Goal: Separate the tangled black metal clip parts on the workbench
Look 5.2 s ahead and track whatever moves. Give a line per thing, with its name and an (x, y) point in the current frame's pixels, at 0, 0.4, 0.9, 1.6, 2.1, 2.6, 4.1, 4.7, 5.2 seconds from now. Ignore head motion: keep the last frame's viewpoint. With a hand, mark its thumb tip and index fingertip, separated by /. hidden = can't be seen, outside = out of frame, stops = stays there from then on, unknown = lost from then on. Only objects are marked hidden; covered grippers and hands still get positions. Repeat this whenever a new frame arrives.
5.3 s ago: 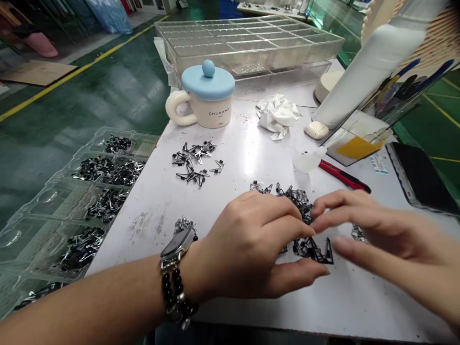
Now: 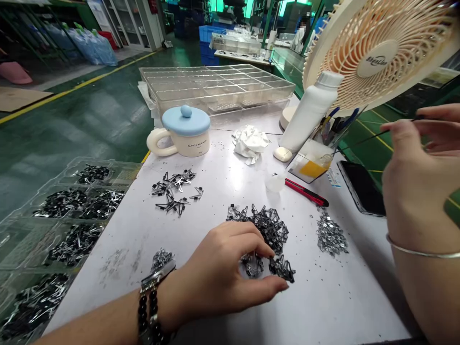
thin black rod tool: (381, 133) (335, 154) stops
small silver metal piece: hidden hidden hidden (335, 214) (324, 222) hidden (286, 254) (286, 255) hidden
left hand: (285, 285)/(272, 262) (284, 285)/(272, 262) (284, 283)/(272, 261) (285, 282)/(272, 260) (284, 279)/(271, 258) (283, 275)/(269, 253) (279, 274)/(266, 255) (279, 271)/(266, 253) (281, 277)/(269, 255)
right hand: (384, 127)/(405, 111) (351, 170)/(356, 159) (318, 206)/(322, 213) (333, 213)/(328, 211) (321, 225)/(319, 218) (319, 238)/(320, 233) (293, 256)/(286, 250) (290, 255)/(283, 249) (289, 269)/(293, 264)

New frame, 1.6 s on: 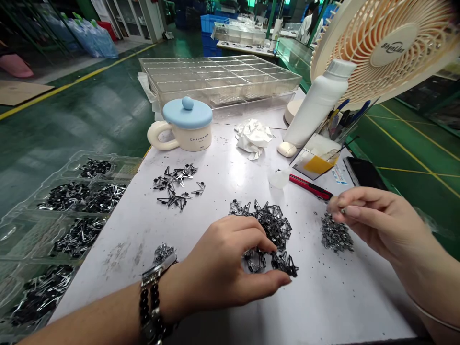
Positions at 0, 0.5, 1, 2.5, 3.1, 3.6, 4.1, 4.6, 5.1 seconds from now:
small silver metal piece: (342, 211) (332, 219) hidden (290, 251) (290, 251) hidden hidden hidden hidden
black metal clip part: hidden hidden hidden hidden hidden hidden (281, 256) (293, 257) (296, 266)
left hand: (289, 280)/(276, 257) (288, 276)/(275, 254) (287, 272)/(273, 250) (283, 271)/(270, 252) (283, 268)/(270, 250) (285, 274)/(273, 251) (286, 268)/(278, 247) (294, 261)/(292, 258) (300, 264)/(290, 263)
right hand: (340, 209)/(334, 207) (329, 222)/(326, 214) (325, 235)/(328, 230) (297, 253)/(291, 247) (293, 252)/(287, 245) (293, 266)/(297, 261) (296, 268)/(291, 229) (293, 261)/(294, 245) (294, 266)/(295, 253)

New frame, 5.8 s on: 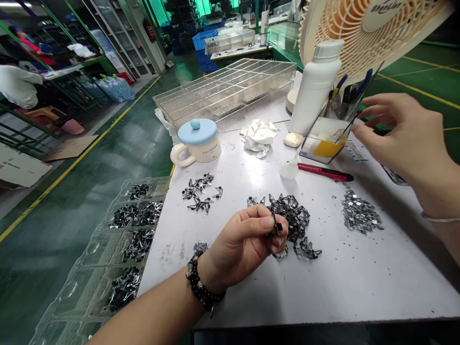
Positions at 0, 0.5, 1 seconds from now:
thin black rod tool: (346, 128) (345, 126) (321, 180)
right hand: (350, 129)/(358, 108) (353, 119)/(356, 105) (344, 159)/(355, 127)

